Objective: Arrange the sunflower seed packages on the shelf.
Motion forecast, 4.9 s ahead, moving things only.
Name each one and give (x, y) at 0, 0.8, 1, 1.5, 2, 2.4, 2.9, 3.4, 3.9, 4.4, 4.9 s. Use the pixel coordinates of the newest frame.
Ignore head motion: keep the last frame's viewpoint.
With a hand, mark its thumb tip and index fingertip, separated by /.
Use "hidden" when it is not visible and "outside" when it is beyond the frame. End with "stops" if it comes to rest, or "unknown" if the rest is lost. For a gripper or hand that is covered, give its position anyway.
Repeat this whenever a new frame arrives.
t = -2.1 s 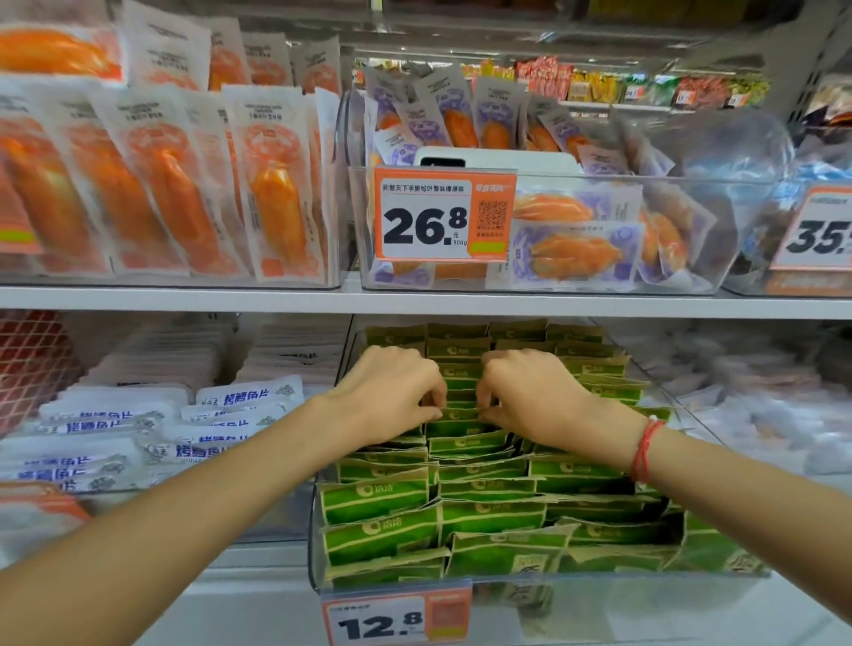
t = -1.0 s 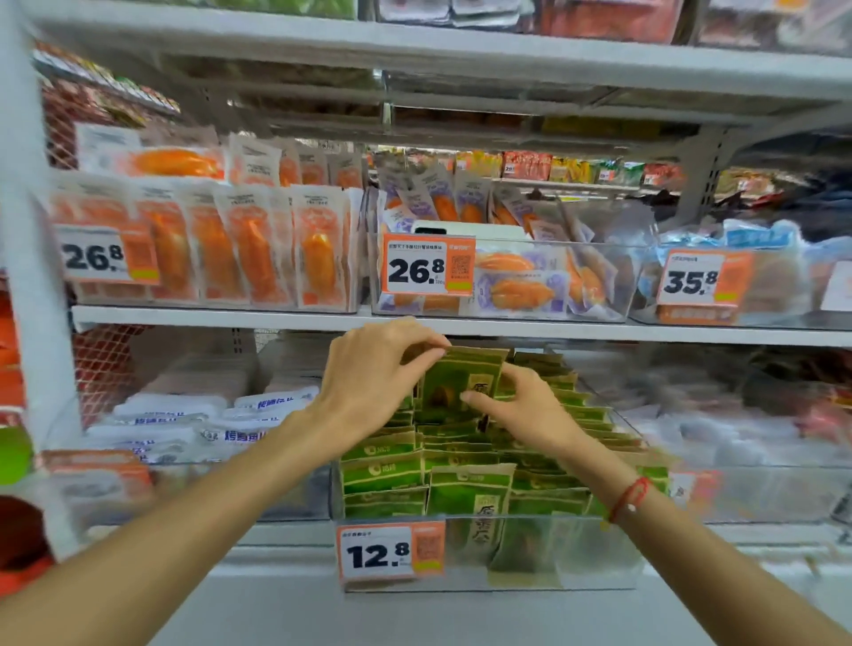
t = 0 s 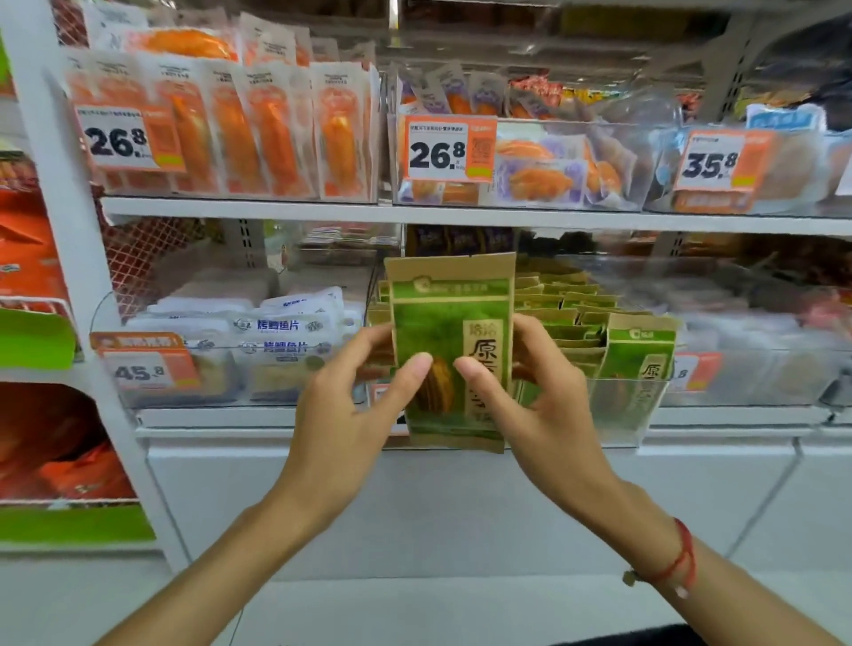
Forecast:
green sunflower seed packet: (453, 352) (482, 457) (488, 467) (464, 448) (460, 444) (463, 446) (446, 403) (411, 358) (449, 359) (476, 393) (469, 404)
left hand: (433, 352)/(426, 327) (460, 421)/(446, 393) (506, 443)/(467, 411) (489, 446)/(466, 408) (460, 435)/(461, 398) (455, 428)/(464, 394) (452, 397)/(440, 353) (432, 354)/(387, 338) (411, 357)/(405, 350) (448, 385)/(436, 373) (470, 383)/(483, 380)
right hand: (458, 356)/(468, 313) (511, 371)/(515, 388) (512, 371)/(515, 388) (475, 394)/(467, 380) (474, 401)/(459, 393) (475, 401)/(460, 391) (464, 441)/(451, 375) (464, 402)/(449, 377) (489, 374)/(494, 381) (504, 361)/(506, 357) (501, 372)/(487, 366)

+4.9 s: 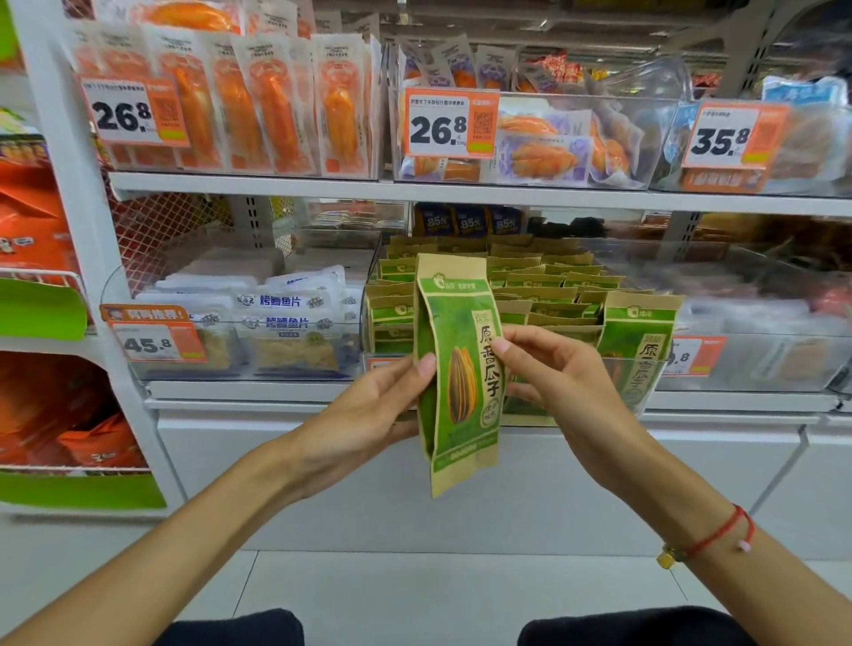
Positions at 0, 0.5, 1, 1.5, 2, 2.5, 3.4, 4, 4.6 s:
green sunflower seed packet: (459, 373) (454, 378) (457, 383) (447, 356) (428, 324) (448, 329) (502, 343) (460, 192) (450, 244)
left hand: (455, 348)/(474, 352) (477, 377)/(455, 352) (486, 376)/(449, 361) (452, 354)/(434, 340) (423, 334)/(419, 318) (436, 343)/(455, 313) (457, 368)/(462, 314) (437, 215)/(444, 184) (428, 251)/(433, 237)
right hand: (493, 343)/(480, 338) (487, 328)/(476, 311) (484, 334)/(467, 330) (471, 358)/(462, 329) (461, 379)/(453, 353) (447, 408)/(455, 325) (505, 360)/(506, 306) (481, 197)/(475, 162) (463, 243)/(467, 234)

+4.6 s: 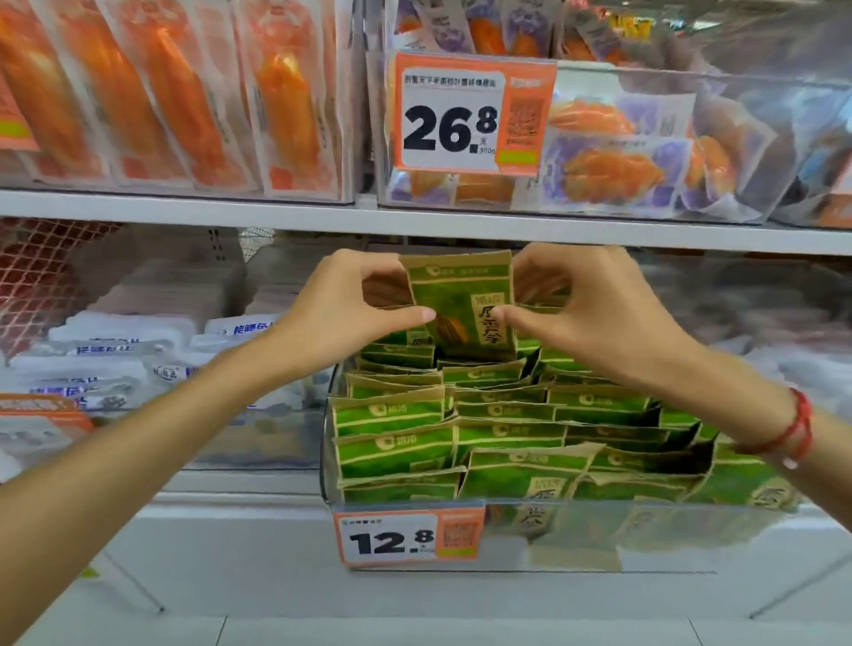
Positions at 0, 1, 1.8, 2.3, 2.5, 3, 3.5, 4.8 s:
green sunflower seed packet: (465, 306) (475, 347) hidden hidden hidden hidden hidden hidden
green sunflower seed packet: hidden (472, 313) (486, 322) (515, 305) (567, 349) (495, 609) (457, 601) (453, 521)
left hand: (431, 314)/(438, 290) (469, 325)/(458, 321) (459, 288)/(461, 283) (466, 300)/(467, 236) (497, 337)/(486, 251) (455, 556)/(443, 497) (421, 540)/(410, 510) (398, 490)/(391, 461)
right hand: (486, 312)/(491, 291) (490, 330)/(484, 325) (505, 336)/(535, 298) (536, 312)/(535, 261) (610, 353)/(602, 272) (529, 541)/(541, 497) (490, 543)/(486, 520) (512, 471)/(494, 427)

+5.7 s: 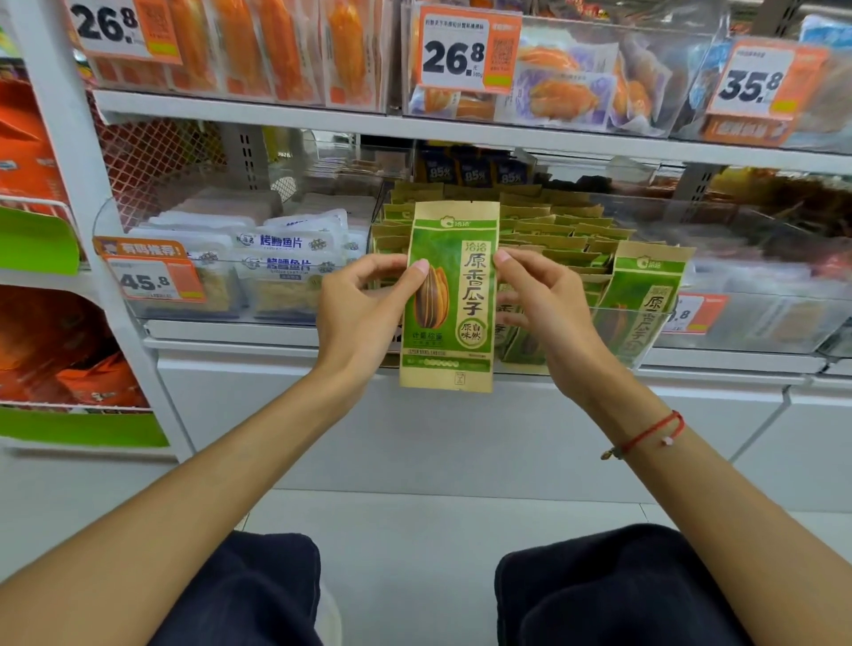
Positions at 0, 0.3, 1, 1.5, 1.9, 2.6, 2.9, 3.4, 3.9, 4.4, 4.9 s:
green sunflower seed packet: (450, 296) (453, 294) (465, 305) (452, 279) (447, 300) (473, 317) (442, 286) (449, 265) (434, 280) (466, 240) (475, 93)
left hand: (424, 259)/(420, 259) (438, 275)/(415, 249) (478, 293)/(455, 273) (461, 265)/(441, 264) (441, 259)/(427, 251) (445, 282)/(453, 271) (413, 246)/(416, 240) (413, 255)/(440, 265) (444, 259)/(409, 248) (450, 217)/(442, 205) (452, 121)/(452, 105)
right hand: (495, 253)/(479, 250) (489, 248)/(482, 237) (490, 243)/(475, 238) (456, 305)/(442, 270) (438, 317)/(465, 248) (504, 259)/(507, 241) (449, 287)/(475, 244) (459, 274)/(443, 257) (477, 272)/(464, 274) (500, 204)/(514, 189) (496, 98)/(501, 76)

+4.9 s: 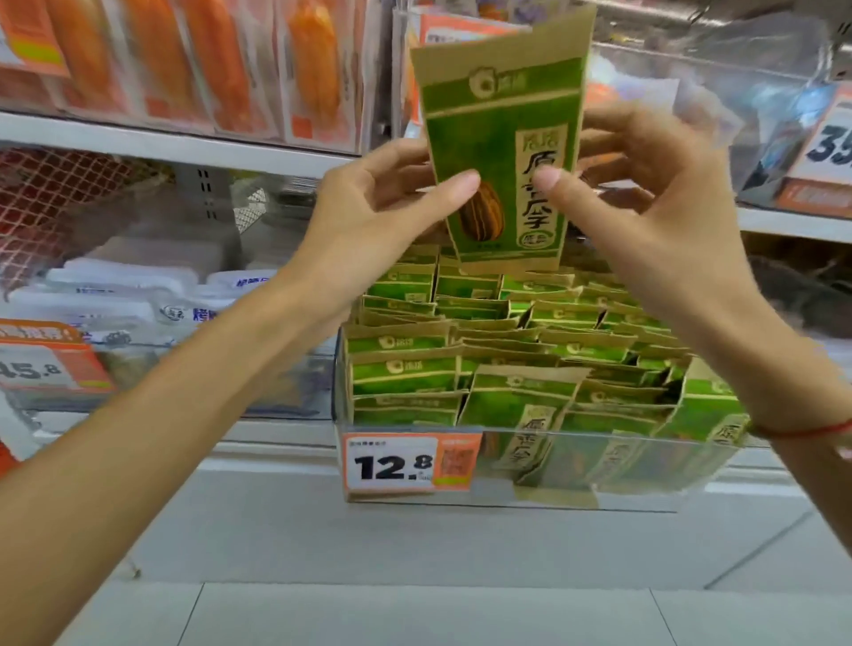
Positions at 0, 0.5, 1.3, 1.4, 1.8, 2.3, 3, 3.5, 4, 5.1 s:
green sunflower seed packet: (503, 149) (489, 210) (463, 254) (463, 264) (468, 284) (468, 289) (468, 289) hidden hidden hidden
green sunflower seed packet: hidden hidden hidden hidden (467, 263) (467, 263) (472, 269) (490, 268) (522, 257) (436, 612)
left hand: (466, 185)/(466, 159) (449, 230)/(458, 197) (449, 254)/(451, 234) (451, 264)/(454, 246) (452, 284)/(454, 273) (452, 256)/(448, 238) (462, 247)/(461, 246) (474, 236)/(479, 227) (468, 250)/(470, 223) (414, 586)/(427, 587)
right hand: (539, 162)/(546, 126) (508, 228)/(522, 199) (478, 251)/(484, 235) (476, 266)/(486, 252) (487, 276)/(483, 272) (476, 292)/(476, 277) (489, 305)/(510, 271) (507, 269)/(501, 251) (575, 286)/(560, 235) (446, 563)/(437, 575)

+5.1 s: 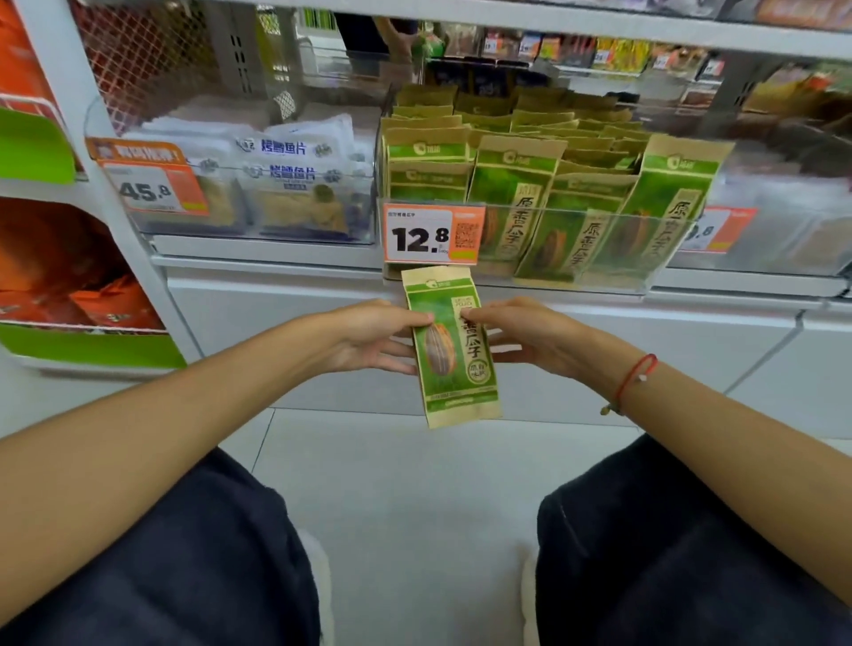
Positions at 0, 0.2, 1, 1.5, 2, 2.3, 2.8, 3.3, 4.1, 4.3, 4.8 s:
green sunflower seed packet: (451, 346) (456, 349) (453, 228) (446, 226) (448, 226) (442, 222) (438, 220) (427, 179) (429, 195) (430, 218) (439, 226)
left hand: (436, 320)/(445, 326) (440, 320)/(450, 326) (427, 189)/(436, 179) (422, 181)/(422, 170) (440, 197)/(435, 174) (460, 205)/(451, 177) (451, 197)/(445, 168) (429, 155)/(409, 126) (420, 170)/(415, 168) (405, 185)/(398, 189) (463, 204)/(418, 198)
right hand: (459, 312)/(453, 327) (472, 315)/(466, 330) (494, 206)/(476, 194) (491, 191)/(459, 187) (473, 177)/(473, 141) (470, 169)/(462, 146) (466, 168)/(454, 146) (434, 209)/(417, 172) (466, 201)/(448, 188) (466, 220)/(441, 214) (412, 251)/(451, 190)

